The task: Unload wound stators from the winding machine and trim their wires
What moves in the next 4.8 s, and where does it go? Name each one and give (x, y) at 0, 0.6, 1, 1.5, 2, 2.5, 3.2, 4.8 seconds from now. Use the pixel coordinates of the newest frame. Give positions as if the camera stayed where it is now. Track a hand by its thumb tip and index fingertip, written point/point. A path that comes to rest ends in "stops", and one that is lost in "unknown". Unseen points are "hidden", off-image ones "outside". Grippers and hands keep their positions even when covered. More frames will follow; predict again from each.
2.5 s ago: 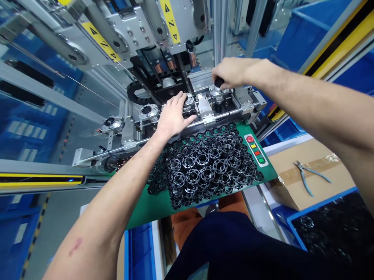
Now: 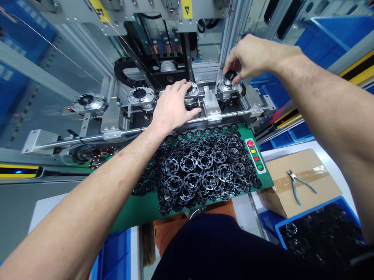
left hand: (204, 109)/(193, 83) (207, 104)/(190, 82) (198, 106)/(192, 88) (197, 108)/(194, 88) (86, 116)/(83, 98) (88, 138)/(79, 112) (139, 182)/(132, 167) (149, 195)/(121, 189)

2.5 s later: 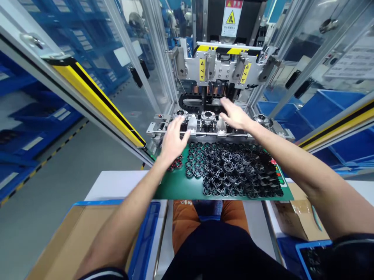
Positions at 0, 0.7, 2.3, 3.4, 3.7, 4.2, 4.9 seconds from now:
left hand: (189, 130)/(186, 118) (193, 166)/(187, 157) (196, 179)/(185, 166) (191, 197)/(193, 195) (197, 198)/(198, 196) (200, 196)/(201, 196) (201, 195)/(203, 196)
right hand: (218, 118)/(218, 103) (287, 180)/(281, 172) (281, 192)/(278, 187) (285, 193)/(278, 181) (286, 194)/(280, 182) (284, 192)/(277, 183) (283, 192)/(279, 183)

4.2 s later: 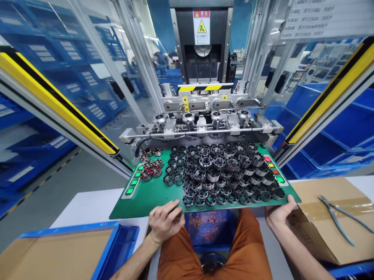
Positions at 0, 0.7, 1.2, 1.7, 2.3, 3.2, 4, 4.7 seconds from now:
left hand: (181, 209)/(181, 209) (183, 209)/(185, 209) (183, 208)/(184, 209) (184, 207)/(185, 211) (186, 209)/(185, 215) stops

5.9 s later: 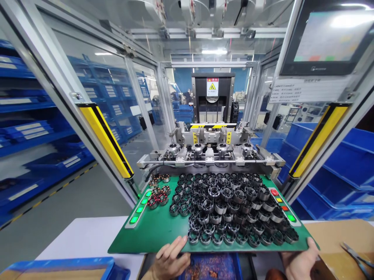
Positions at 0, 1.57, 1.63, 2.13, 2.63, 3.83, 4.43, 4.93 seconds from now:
right hand: (302, 237)/(298, 229) (305, 237)/(304, 228) (305, 237)/(301, 227) (307, 234)/(294, 222) stops

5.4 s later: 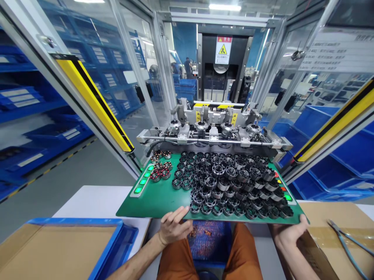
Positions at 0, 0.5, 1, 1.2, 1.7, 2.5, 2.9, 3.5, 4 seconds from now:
right hand: (299, 211)/(287, 201) (299, 211)/(287, 202) (299, 211)/(287, 201) (299, 211)/(289, 202) (299, 211)/(288, 201) (300, 211)/(289, 202) (300, 212)/(290, 202) (300, 214)/(298, 204) (300, 213)/(286, 202)

